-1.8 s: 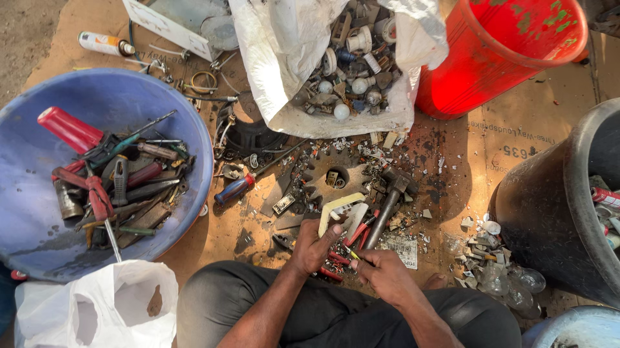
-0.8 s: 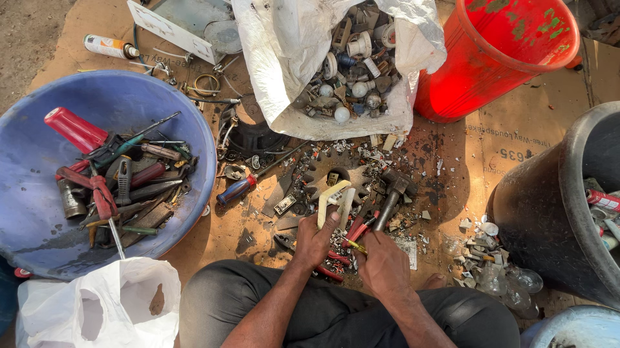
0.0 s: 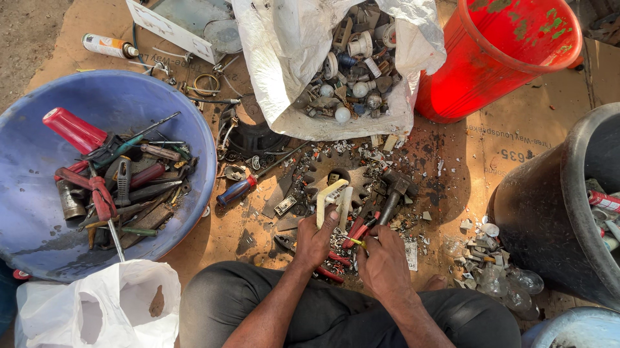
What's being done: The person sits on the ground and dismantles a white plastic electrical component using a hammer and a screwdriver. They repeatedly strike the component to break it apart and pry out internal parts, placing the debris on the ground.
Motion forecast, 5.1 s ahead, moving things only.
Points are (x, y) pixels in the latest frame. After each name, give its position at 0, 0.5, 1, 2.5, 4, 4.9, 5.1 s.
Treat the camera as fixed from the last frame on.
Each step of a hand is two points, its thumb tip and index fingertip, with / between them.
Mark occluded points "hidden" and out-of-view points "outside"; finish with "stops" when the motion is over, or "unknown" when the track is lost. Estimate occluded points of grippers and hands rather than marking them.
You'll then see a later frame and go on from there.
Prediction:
white plastic switch and socket plate: (334, 205) (329, 213) (332, 215) (336, 227) (323, 203) (315, 209) (319, 210)
small yellow-handled screwdriver: (356, 242) (358, 243) (354, 244) (367, 237) (405, 192) (336, 244) (341, 253)
left hand: (335, 211)/(336, 206) (324, 207)/(337, 216) (328, 208)/(341, 213) (337, 215)/(349, 216) (325, 201)/(334, 187) (314, 209)/(325, 194) (315, 206)/(329, 193)
right hand: (360, 250)/(365, 238) (349, 240)/(349, 240) (344, 243)/(347, 232) (348, 236)/(348, 234) (387, 192)/(390, 188) (329, 243)/(343, 217) (328, 246)/(341, 223)

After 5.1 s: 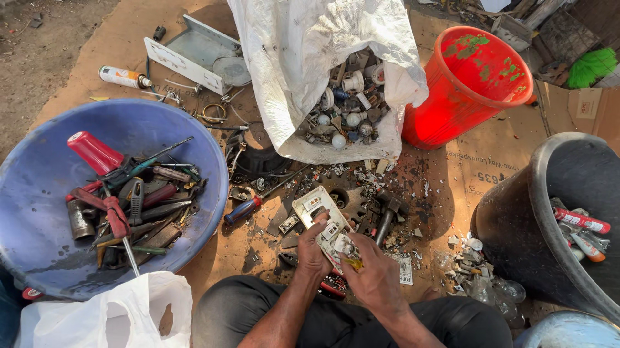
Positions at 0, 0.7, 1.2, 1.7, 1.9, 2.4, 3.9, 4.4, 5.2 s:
white plastic switch and socket plate: (326, 224) (327, 227) (329, 232) (381, 267) (348, 225) (318, 220) (328, 209) (335, 227) (325, 210)
small yellow-handled screwdriver: (353, 261) (370, 253) (362, 262) (373, 241) (363, 257) (515, 296) (371, 248) (364, 240) (350, 265)
left hand: (324, 221)/(335, 208) (327, 223)/(334, 210) (329, 217)/(338, 222) (370, 273)/(377, 244) (350, 240)/(347, 221) (301, 205)/(322, 203) (309, 209)/(341, 209) (324, 215)/(346, 231) (310, 209)/(331, 215)
right hand: (340, 255)/(351, 234) (354, 252)/(357, 251) (354, 252)/(351, 252) (369, 240)/(355, 241) (362, 241)/(347, 238) (494, 291)/(487, 279) (372, 257)/(366, 248) (367, 251)/(365, 242) (355, 273)/(351, 265)

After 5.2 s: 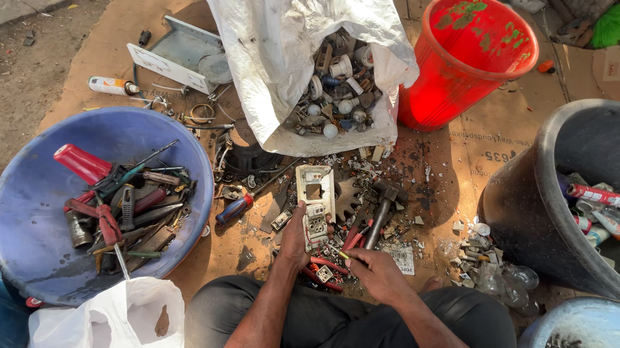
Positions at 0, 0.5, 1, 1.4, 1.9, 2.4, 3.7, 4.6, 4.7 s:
white plastic switch and socket plate: (316, 203) (320, 204) (343, 209) (339, 205) (335, 202) (328, 205) (325, 209) stops
small yellow-handled screwdriver: (345, 256) (345, 255) (346, 258) (350, 255) (354, 250) stops
left hand: (300, 203)/(324, 207) (306, 205)/(325, 209) (329, 221)/(342, 225) (329, 217)/(341, 224) (324, 214)/(340, 218) (316, 212)/(338, 215) (309, 210)/(332, 209) stops
right hand: (349, 264)/(347, 257) (348, 260)/(346, 253) (348, 265)/(347, 259) (355, 260)/(353, 250) (363, 254)/(364, 243) (344, 244)/(348, 251) (341, 250)/(345, 243) stops

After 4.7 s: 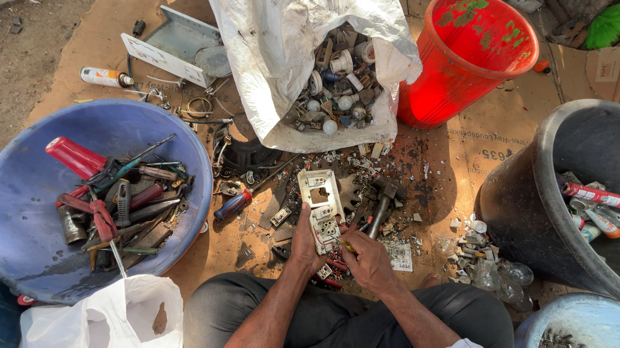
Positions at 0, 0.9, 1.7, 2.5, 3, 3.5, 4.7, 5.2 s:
white plastic switch and socket plate: (322, 208) (322, 208) (315, 207) (313, 199) (311, 194) (321, 195) (343, 203) (337, 202)
small yellow-handled screwdriver: (349, 247) (356, 242) hidden (492, 100) (360, 244) (344, 253) (348, 258) (357, 270)
left hand: (303, 206)/(330, 205) (303, 203)/(332, 205) (292, 203)/(332, 201) (292, 195)/(323, 192) (296, 198)/(320, 194) (309, 204)/(331, 207) (332, 223)/(343, 209) (325, 221)/(338, 210)
right hand: (342, 250)/(341, 242) (350, 241)/(348, 239) (410, 296)/(410, 289) (467, 105)/(459, 122) (360, 253)/(355, 245) (347, 261)/(342, 249) (349, 265)/(343, 262) (350, 258)/(341, 261)

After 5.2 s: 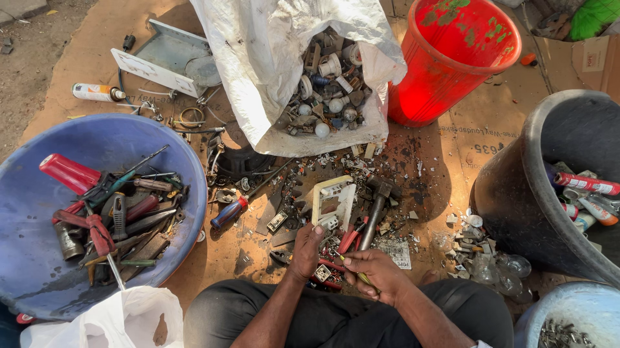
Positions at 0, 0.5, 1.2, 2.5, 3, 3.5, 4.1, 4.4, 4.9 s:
white plastic switch and socket plate: (333, 205) (337, 205) (327, 208) (324, 210) (324, 211) (318, 210) (306, 216) (296, 218) (323, 213)
small yellow-handled screwdriver: (356, 272) (351, 263) (344, 251) (349, 249) (349, 249) (360, 250) (359, 261) (358, 268) (399, 213)
left hand: (322, 225)/(335, 213) (326, 222)/(340, 223) (314, 213)/(336, 217) (308, 211)/(333, 211) (306, 210)/(331, 210) (299, 209)/(328, 208) (284, 216)/(319, 208) (274, 218)/(305, 208) (305, 216)/(336, 214)
right hand: (349, 260)/(340, 264) (351, 263)/(345, 250) (334, 252)/(337, 246) (337, 249)/(341, 248) (336, 252)/(340, 244) (361, 243)/(355, 241) (414, 311)/(405, 311) (348, 261)/(341, 263) (336, 258)/(332, 252)

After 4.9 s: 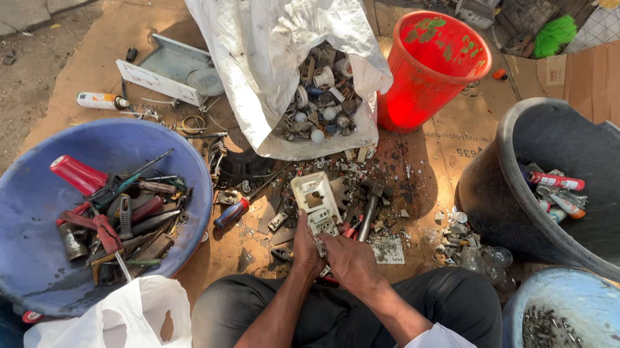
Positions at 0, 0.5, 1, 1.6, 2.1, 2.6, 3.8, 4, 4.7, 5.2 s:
white plastic switch and socket plate: (317, 207) (335, 210) (320, 199) (285, 217) (265, 218) (276, 209) (288, 188) (290, 188) (288, 184) (285, 187)
small yellow-handled screwdriver: (387, 204) (426, 143) (465, 82) (352, 234) hidden hidden (356, 267) stops
metal hammer: (371, 209) (371, 209) (371, 209) (371, 209) (371, 209) (371, 209) (373, 214) (379, 207) (351, 203) (350, 204)
left hand: (300, 210)/(329, 208) (320, 205)/(345, 215) (301, 195)/(328, 193) (280, 220)/(283, 217) (261, 220)/(258, 214) (277, 214)/(272, 209) (286, 192)/(280, 184) (287, 191)/(281, 189) (284, 190)/(278, 184) (282, 191)/(274, 189)
right hand: (330, 247)/(326, 242) (348, 202)/(342, 199) (444, 83)/(442, 85) (337, 245)/(341, 234) (335, 279)/(332, 267) (337, 280)/(337, 257) (370, 214)/(372, 216) (373, 203)/(372, 203) (349, 228)/(360, 197) (348, 226)/(353, 203)

